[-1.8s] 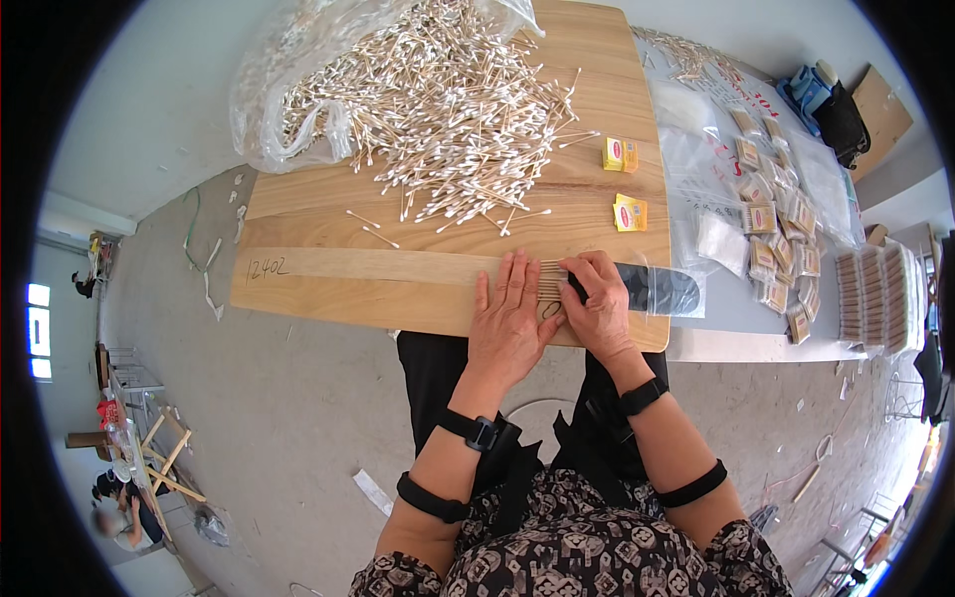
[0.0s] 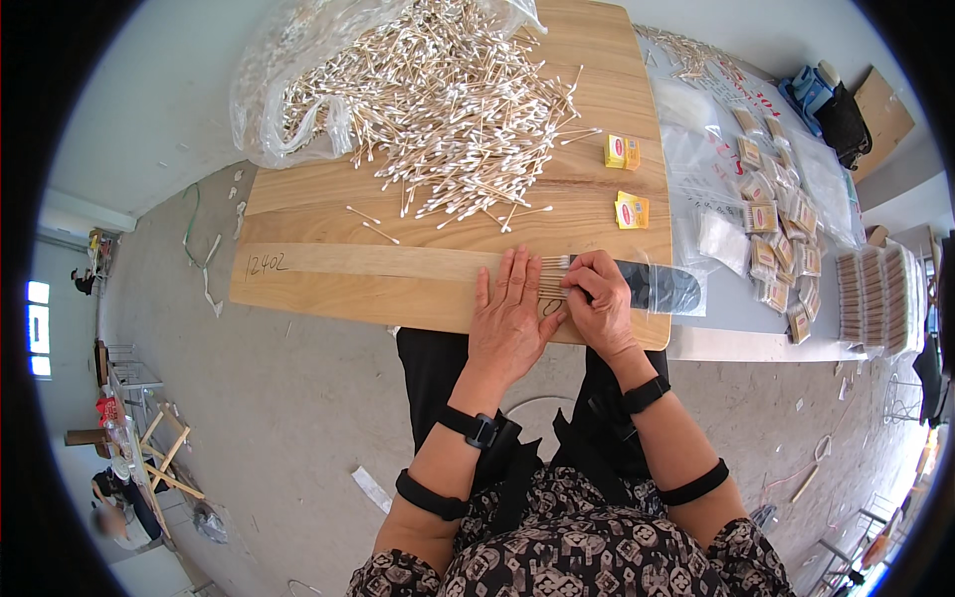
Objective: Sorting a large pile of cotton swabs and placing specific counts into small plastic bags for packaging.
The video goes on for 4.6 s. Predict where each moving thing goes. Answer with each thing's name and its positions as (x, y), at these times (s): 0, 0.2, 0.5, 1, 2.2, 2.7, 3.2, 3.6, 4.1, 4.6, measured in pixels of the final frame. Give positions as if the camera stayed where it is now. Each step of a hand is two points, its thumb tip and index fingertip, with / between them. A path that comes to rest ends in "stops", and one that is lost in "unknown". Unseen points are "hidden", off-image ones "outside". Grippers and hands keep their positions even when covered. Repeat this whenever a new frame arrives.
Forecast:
single cotton swab: (530, 210) (530, 210) (530, 210) (530, 210) (535, 211) hidden hidden hidden (548, 242) (548, 242)
right hand: (572, 289)/(570, 284) (572, 289)/(570, 284) (574, 289)/(570, 284) (573, 284)/(567, 269) (564, 228)/(564, 215) (562, 229)/(563, 227) (566, 242)/(566, 245) (567, 241)/(565, 243) (582, 277)/(584, 272) (577, 299)/(577, 292)

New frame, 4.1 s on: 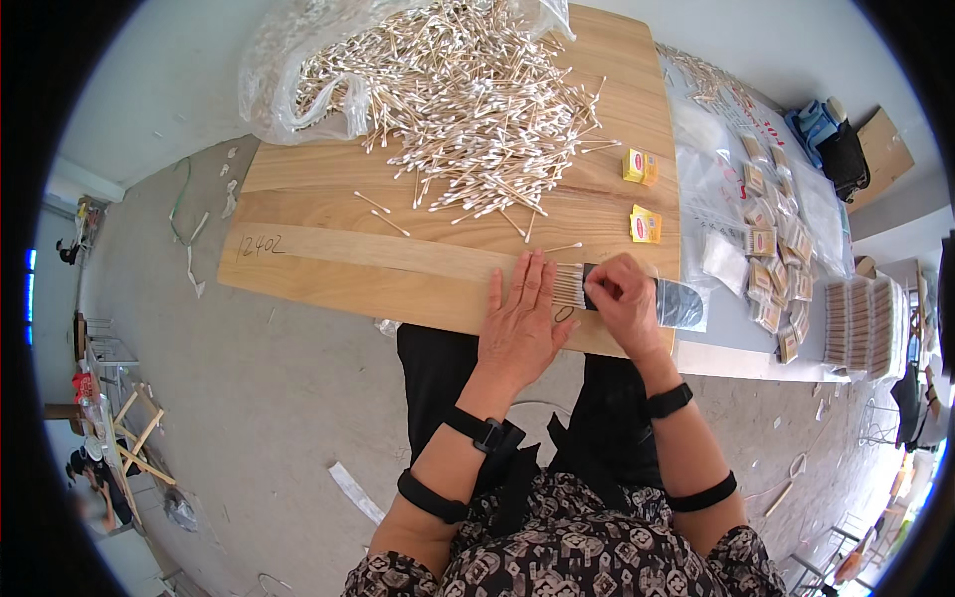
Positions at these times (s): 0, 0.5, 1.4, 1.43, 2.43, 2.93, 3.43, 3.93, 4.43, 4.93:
single cotton swab: (531, 225) (531, 225) (531, 225) (531, 225) (531, 225) (531, 225) (542, 236) (554, 255) hidden hidden
right hand: (593, 286)/(595, 281) (586, 308)/(587, 300) (585, 304)/(587, 297) (585, 304)/(587, 297) (578, 301)/(585, 279) (575, 248)/(572, 237) (554, 229)/(550, 224) (563, 254)/(566, 252) (603, 260)/(595, 243) (587, 288)/(592, 252)

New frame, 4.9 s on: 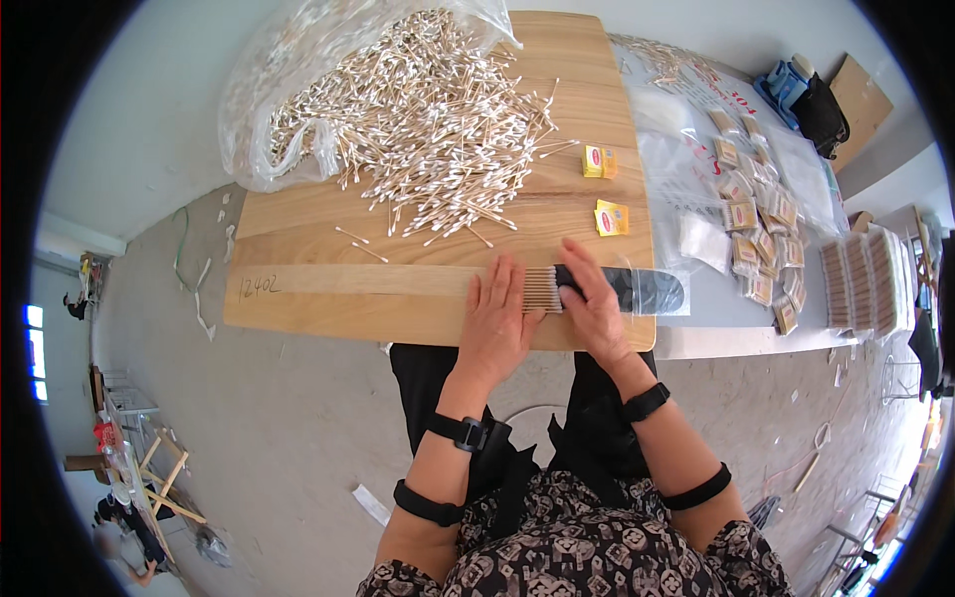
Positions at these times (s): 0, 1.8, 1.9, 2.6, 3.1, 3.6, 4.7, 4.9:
first bunch of cotton swabs: (534, 288) (612, 289) (612, 290) (625, 291) stops
yellow label card: (610, 219) (610, 219) (610, 219) (610, 219) (610, 219) (599, 219) (605, 247) (607, 282)
left hand: (538, 309)/(518, 265) (614, 344)/(601, 284) (618, 345)/(605, 284) (613, 323)/(585, 267) (615, 316)/(595, 262) (583, 232)/(573, 215) (591, 249)/(586, 253) (593, 276)/(590, 284)
right hand: (561, 288)/(561, 253) (634, 292)/(641, 297) (634, 292)/(640, 298) (664, 280)/(657, 290) (653, 278)/(647, 283) stops

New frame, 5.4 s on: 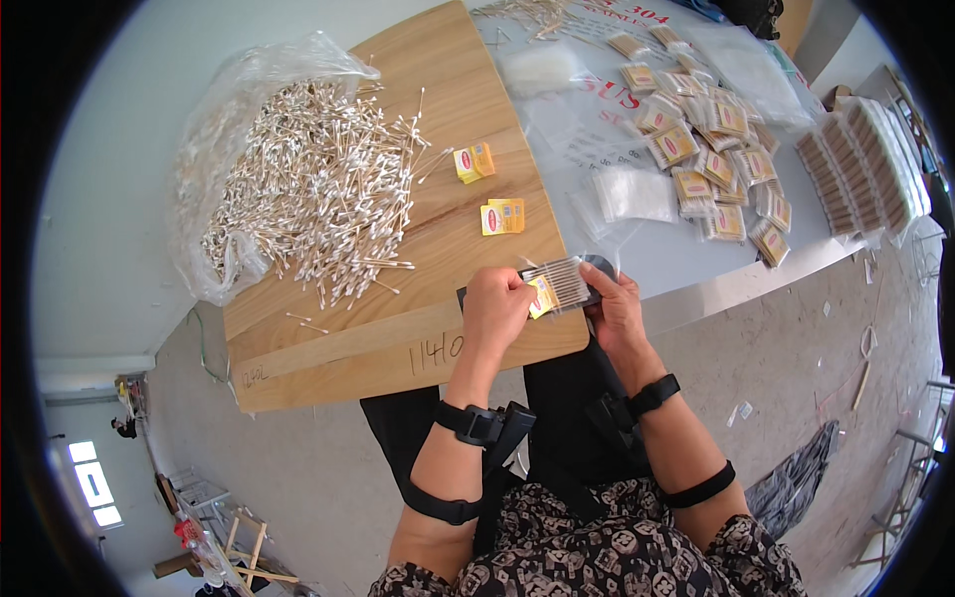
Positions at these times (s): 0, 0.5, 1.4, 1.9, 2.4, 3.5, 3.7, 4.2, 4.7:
yellow label card: (537, 297) (558, 283) (569, 279) (550, 286) stops
second bunch of cotton swabs: hidden hidden hidden hidden (404, 267) (443, 312) (454, 319) (449, 316) (433, 318)
left hand: (529, 293)/(524, 301) (547, 282)/(532, 279) (474, 298)/(466, 301) (427, 332)/(413, 321) (422, 334)/(388, 302) (438, 324)/(418, 288) (472, 336)/(440, 297) (455, 330)/(418, 295) (414, 328)/(394, 297)
right hand: (582, 265)/(583, 266) (581, 265)/(582, 266) (626, 262)/(630, 261) (521, 313)/(522, 307) (405, 271)/(402, 253) (454, 311)/(456, 306) (474, 315)/(467, 300) (476, 288)/(473, 266) (467, 290)/(461, 271)

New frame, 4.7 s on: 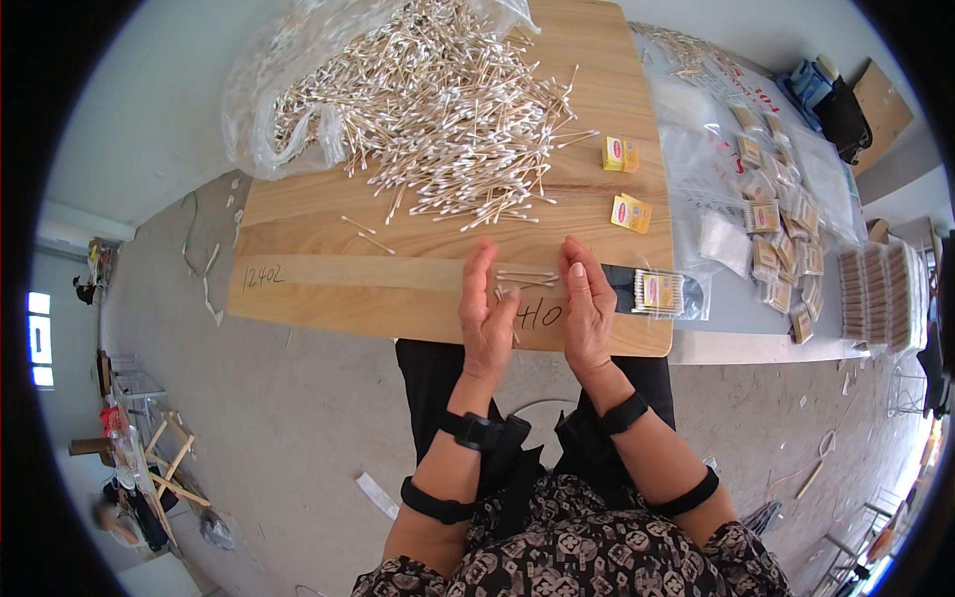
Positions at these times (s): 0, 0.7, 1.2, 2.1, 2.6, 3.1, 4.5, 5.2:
left hand: (506, 283)/(489, 244) (518, 293)/(523, 263) (553, 309)/(529, 252) (546, 321)/(525, 264) (553, 320)/(525, 263) (552, 321)/(524, 263) (512, 292)/(502, 258) (513, 270)/(491, 225)
right hand: (573, 265)/(565, 246) (538, 332)/(546, 315) (579, 291)/(579, 279) (566, 301)/(566, 290) (565, 292)/(566, 279) (563, 292)/(565, 283) (517, 221)/(514, 213) (543, 245)/(540, 245)

